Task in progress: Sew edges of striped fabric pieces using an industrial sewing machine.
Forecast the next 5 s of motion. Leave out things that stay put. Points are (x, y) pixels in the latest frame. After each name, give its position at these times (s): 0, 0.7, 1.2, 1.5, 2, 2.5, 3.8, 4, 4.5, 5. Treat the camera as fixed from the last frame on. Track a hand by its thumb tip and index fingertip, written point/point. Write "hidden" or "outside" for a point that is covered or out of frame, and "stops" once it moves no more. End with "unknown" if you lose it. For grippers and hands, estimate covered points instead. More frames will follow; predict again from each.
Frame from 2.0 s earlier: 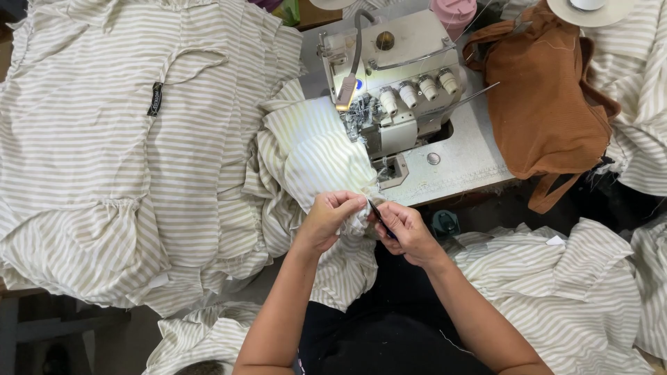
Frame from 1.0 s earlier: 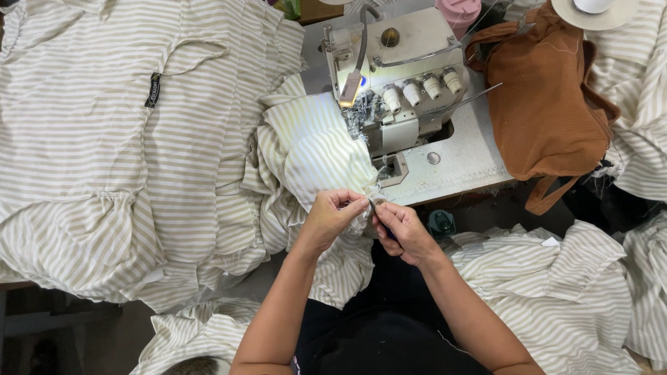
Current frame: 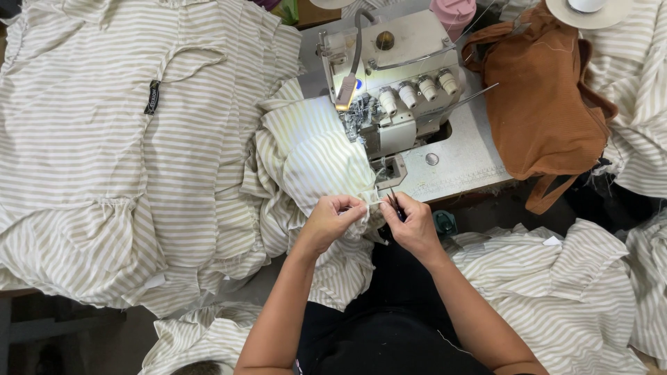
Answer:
blue-handled thread snips: (399, 210) (386, 233) (379, 232) (380, 224) (382, 228) (439, 171) (457, 168) stops
beige and white striped garment: (318, 189) (316, 190) (314, 190) (314, 192) (313, 192) (320, 196) (323, 192) (329, 192) (328, 197) (330, 203)
left hand: (366, 209)/(368, 208) (368, 209)/(370, 204) (363, 210)/(365, 204) (365, 212)/(366, 206) (366, 214)/(369, 205) (355, 253)/(358, 244) (369, 274)/(349, 258) (354, 263)/(356, 261) (322, 261)/(317, 269) (361, 275)/(361, 279)
right hand: (380, 203)/(382, 211) (380, 213)/(366, 229) (372, 208)/(372, 233) (365, 214)/(379, 238) (364, 214)/(374, 233) (432, 174)/(443, 171) (367, 261)/(367, 261) (373, 263)/(370, 261) (374, 273)/(385, 280) (378, 277)/(376, 280)

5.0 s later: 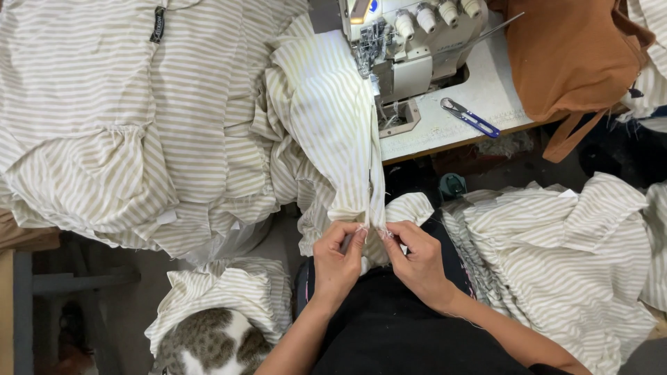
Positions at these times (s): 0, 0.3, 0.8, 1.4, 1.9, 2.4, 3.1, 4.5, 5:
beige and white striped garment: (336, 151) (339, 145) (338, 144) (337, 143) (337, 147) (333, 148) (330, 147) (333, 168) (334, 170)
left hand: (366, 228)/(366, 232) (375, 228)/(377, 231) (363, 215)/(359, 220) (372, 225)/(373, 227) (371, 224)/(372, 227) (370, 226)/(374, 227) (374, 234)/(369, 221) (375, 241)/(378, 256) (382, 242)/(378, 254)
right hand: (383, 230)/(381, 232) (382, 234)/(380, 233) (389, 236)/(391, 237) (379, 230)/(378, 231) (380, 231)/(378, 229) (376, 231)/(373, 232) (377, 225)/(368, 225) (367, 134)/(367, 134) (371, 154)/(385, 172)

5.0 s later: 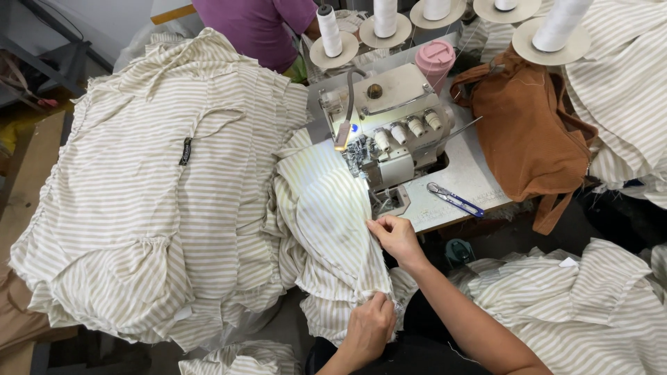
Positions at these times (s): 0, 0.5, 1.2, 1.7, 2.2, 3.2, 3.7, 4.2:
beige and white striped garment: (336, 240) (339, 243) (337, 243) (339, 242) (342, 234) (347, 229) (341, 228) (345, 224)
left hand: (388, 306)/(384, 319) (391, 308)/(386, 315) (389, 307)/(384, 316) (334, 278)/(338, 277) (324, 206)/(327, 206) (353, 201)/(359, 205) (366, 239)/(375, 240) (391, 284)/(394, 290)
right hand: (368, 222)/(382, 238) (374, 207)/(374, 203) (368, 200)/(367, 208) (366, 205)/(365, 206) (372, 202)/(368, 201) (376, 199)/(373, 201) (375, 200)/(372, 204) (380, 204)/(379, 199)

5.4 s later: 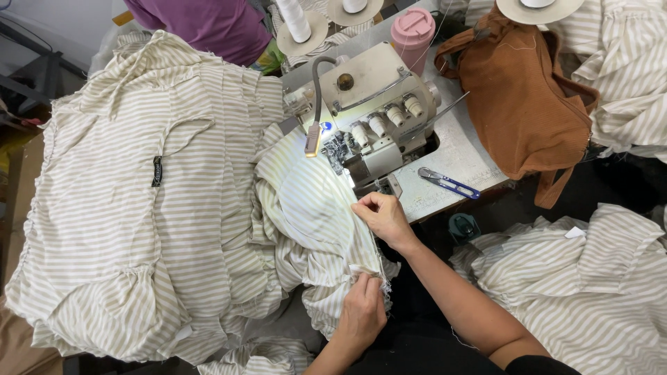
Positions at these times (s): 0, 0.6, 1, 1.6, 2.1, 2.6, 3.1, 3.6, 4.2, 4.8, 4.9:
left hand: (376, 285)/(380, 292) (378, 286)/(381, 291) (374, 276)/(377, 275) (313, 227)/(312, 222) (344, 223)/(341, 211) (332, 220)/(324, 209) (330, 214)/(319, 204) (324, 218)/(312, 209) (308, 220)/(294, 212) (258, 193)/(249, 192) (291, 192)/(284, 180)

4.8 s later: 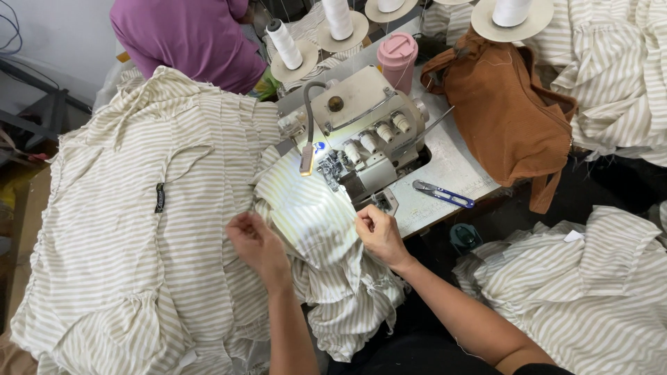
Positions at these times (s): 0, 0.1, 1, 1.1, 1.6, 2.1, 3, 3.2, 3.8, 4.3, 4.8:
left hand: (254, 215)/(245, 214) (284, 212)/(277, 201) (339, 214)/(345, 202) (339, 215)/(346, 205) (338, 216)/(346, 207) (339, 216)/(347, 207) (337, 213)/(344, 201) (338, 215)/(344, 207) (324, 272)/(333, 267) (336, 251)/(327, 227) (273, 213)/(267, 209)
right hand: (357, 221)/(356, 223) (358, 221)/(357, 222) (355, 221)/(351, 219) (354, 221)/(348, 214) (350, 221)/(341, 208) (356, 222)/(346, 217) (354, 216)/(347, 216) (355, 215)/(347, 215) (356, 216)/(352, 224) (356, 214)/(349, 215) (356, 215)/(348, 219)

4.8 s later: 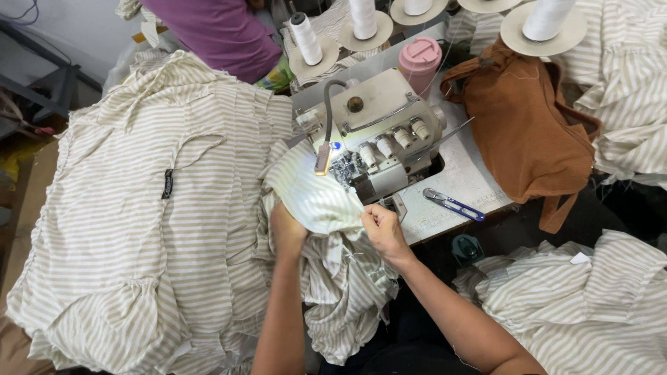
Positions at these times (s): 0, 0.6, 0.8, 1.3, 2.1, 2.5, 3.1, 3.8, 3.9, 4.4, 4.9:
left hand: (277, 205)/(272, 200) (347, 205)/(349, 196) (348, 205)/(349, 194) (348, 205)/(349, 195) (347, 206)/(348, 200) (348, 209)/(349, 206) (341, 210)/(347, 203) (312, 252)/(303, 219) (319, 254)/(304, 223) (273, 235)/(275, 225) (358, 216)/(360, 210)
right hand: (361, 214)/(353, 217) (359, 211)/(353, 216) (360, 211)/(353, 216) (361, 212)/(353, 216) (363, 211)/(356, 216) (363, 207)/(359, 218) (366, 229)/(361, 224) (345, 223)/(352, 229) (350, 222)/(358, 232) (358, 219)/(364, 232) (363, 220)/(364, 232)

